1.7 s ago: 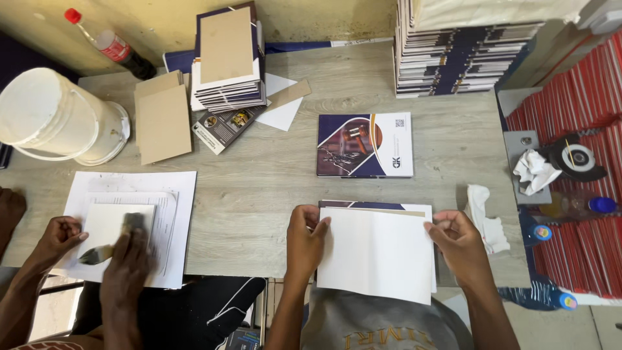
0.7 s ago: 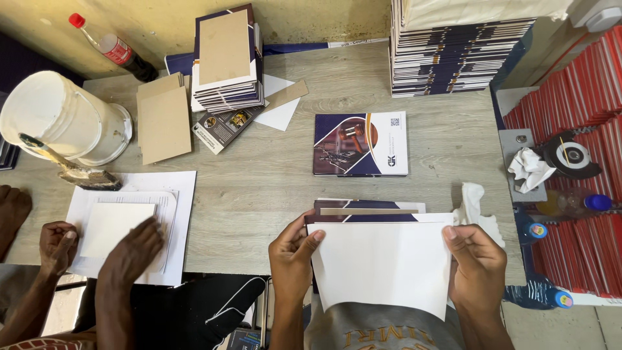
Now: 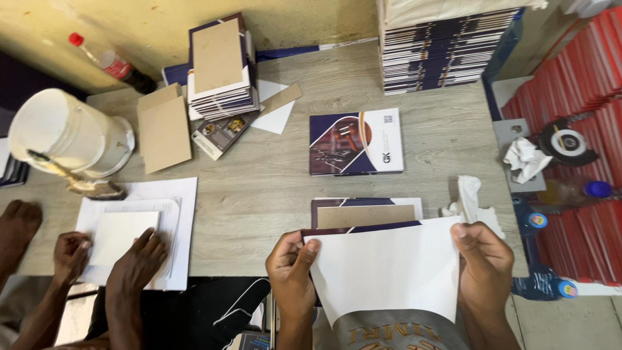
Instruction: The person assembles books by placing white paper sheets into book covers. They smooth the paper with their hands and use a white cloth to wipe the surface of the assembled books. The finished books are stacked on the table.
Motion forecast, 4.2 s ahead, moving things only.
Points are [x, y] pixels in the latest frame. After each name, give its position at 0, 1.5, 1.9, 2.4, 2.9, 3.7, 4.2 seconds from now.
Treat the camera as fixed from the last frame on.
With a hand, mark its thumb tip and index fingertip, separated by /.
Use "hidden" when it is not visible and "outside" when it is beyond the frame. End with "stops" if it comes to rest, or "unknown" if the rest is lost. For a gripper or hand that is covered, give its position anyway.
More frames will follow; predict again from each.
book cover lined with white sheet: [384, 267] [380, 214] [370, 232] stops
white wiping cloth: [472, 204] [472, 204] [472, 204] [472, 204] [422, 238] [308, 279] [386, 232]
left hand: [314, 240]/[312, 245] [327, 243]/[316, 212] [351, 245]/[327, 222] [340, 222]/[309, 193] [453, 298]/[413, 233] [427, 274]/[437, 252] [309, 213]/[315, 193]
right hand: [457, 226]/[455, 249] [446, 246]/[441, 240] [421, 258]/[437, 251] [451, 249]/[451, 244] [423, 229]/[433, 230] [328, 302]/[324, 303] [391, 260]/[393, 250]

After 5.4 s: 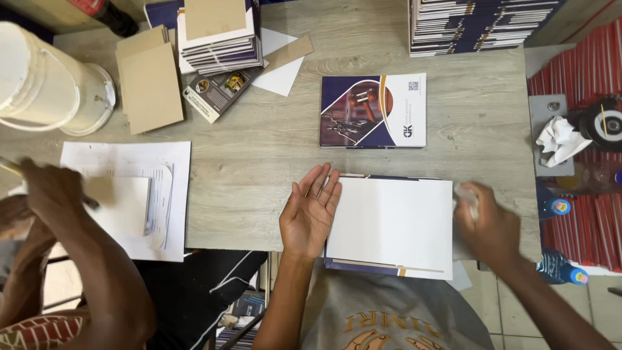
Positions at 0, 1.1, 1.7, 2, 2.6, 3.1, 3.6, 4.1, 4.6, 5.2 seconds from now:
book cover lined with white sheet: [389, 223] [374, 115] [377, 122] [377, 117] [378, 126] [367, 117] stops
white wiping cloth: [465, 199] [466, 219] [466, 219] [466, 219] [466, 219] [466, 219] [466, 219] [466, 219] [466, 219] [477, 186]
left hand: [295, 186]/[319, 170] [339, 95]/[313, 89] [336, 97]/[334, 90] [333, 115]/[327, 84] [334, 133]/[333, 117] [337, 102]/[318, 89] [366, 106]/[346, 83] [370, 108]/[340, 83] [354, 114]/[318, 89] [341, 114]/[308, 92]
right hand: [459, 207]/[467, 193] [405, 107]/[430, 90] [407, 111]/[417, 94] [405, 127]/[428, 92] [406, 129]/[422, 114] [392, 115]/[412, 113] [367, 119]/[387, 82] [392, 121]/[407, 90] [432, 100]/[442, 83] [466, 156]/[462, 168]

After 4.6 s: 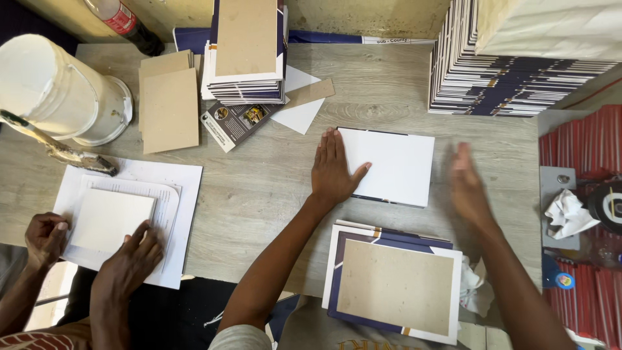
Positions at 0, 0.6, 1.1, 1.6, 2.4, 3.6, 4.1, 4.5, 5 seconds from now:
white wiping cloth: [473, 284] [488, 253] [506, 254] stops
white paper sheet: hidden hidden hidden hidden hidden [241, 201] [258, 200] [354, 308] [388, 290]
left hand: [371, 164]/[338, 134] [359, 163]/[327, 136] [339, 252]/[332, 223] [345, 241]/[340, 214] [338, 226]/[358, 232] [291, 201]/[293, 196] [256, 187]/[261, 186] [341, 282]/[342, 287] [330, 244]/[323, 251]
right hand: [452, 167]/[461, 147] [479, 222]/[473, 231] [459, 268]/[457, 266] [475, 258]/[451, 232] [449, 249]/[428, 246] [470, 249]/[455, 235] [478, 256]/[471, 254] [388, 286]/[394, 268] [455, 267]/[461, 277]

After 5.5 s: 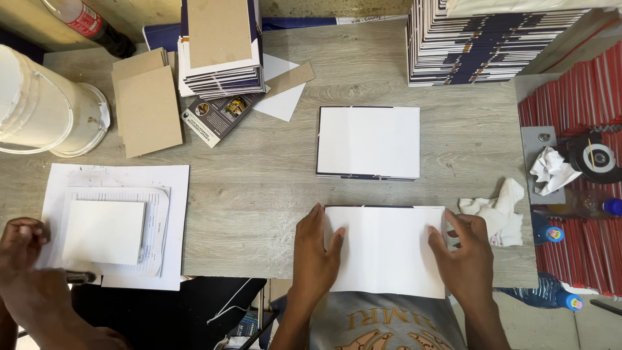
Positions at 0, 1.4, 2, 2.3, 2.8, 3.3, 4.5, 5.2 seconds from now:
white wiping cloth: [498, 212] [498, 212] [498, 212] [498, 212] [498, 212] [498, 212] [431, 209] [314, 282]
white paper sheet: [385, 251] [413, 267] [406, 271] [397, 266] [402, 216] [384, 238] stops
navy-edged cardboard book cover: [385, 249] [409, 264] [403, 268] [395, 263] [400, 214] [382, 238] stops
left hand: [340, 230]/[319, 206] [344, 234]/[345, 217] [336, 232]/[341, 229] [328, 226]/[333, 228] [339, 238]/[338, 215] [435, 252]/[418, 206] [414, 267]/[430, 246] [440, 296]/[432, 250]
right hand: [434, 230]/[446, 212] [487, 224]/[493, 228] [488, 230]/[488, 232] [477, 227]/[468, 224] [465, 245]/[457, 259] [439, 262]/[449, 267] [431, 198]/[445, 212] [319, 270]/[328, 279]

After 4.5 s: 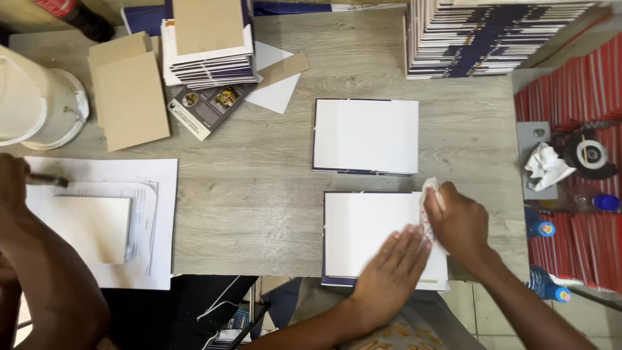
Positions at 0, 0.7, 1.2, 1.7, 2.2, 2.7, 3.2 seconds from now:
white wiping cloth: [431, 206] [312, 280] [363, 274] [425, 209] [416, 201] [462, 273] [464, 227]
left hand: [413, 264]/[429, 243] [437, 293]/[431, 248] [353, 203]/[332, 176] [345, 198]/[332, 183] [329, 192]/[339, 190] [330, 193]/[334, 212] [330, 197]/[346, 194]
right hand: [430, 194]/[443, 208] [316, 267]/[325, 277] [357, 258]/[369, 263] [423, 194]/[437, 209] [411, 190]/[419, 204] [468, 259]/[472, 262] [445, 216]/[453, 216]

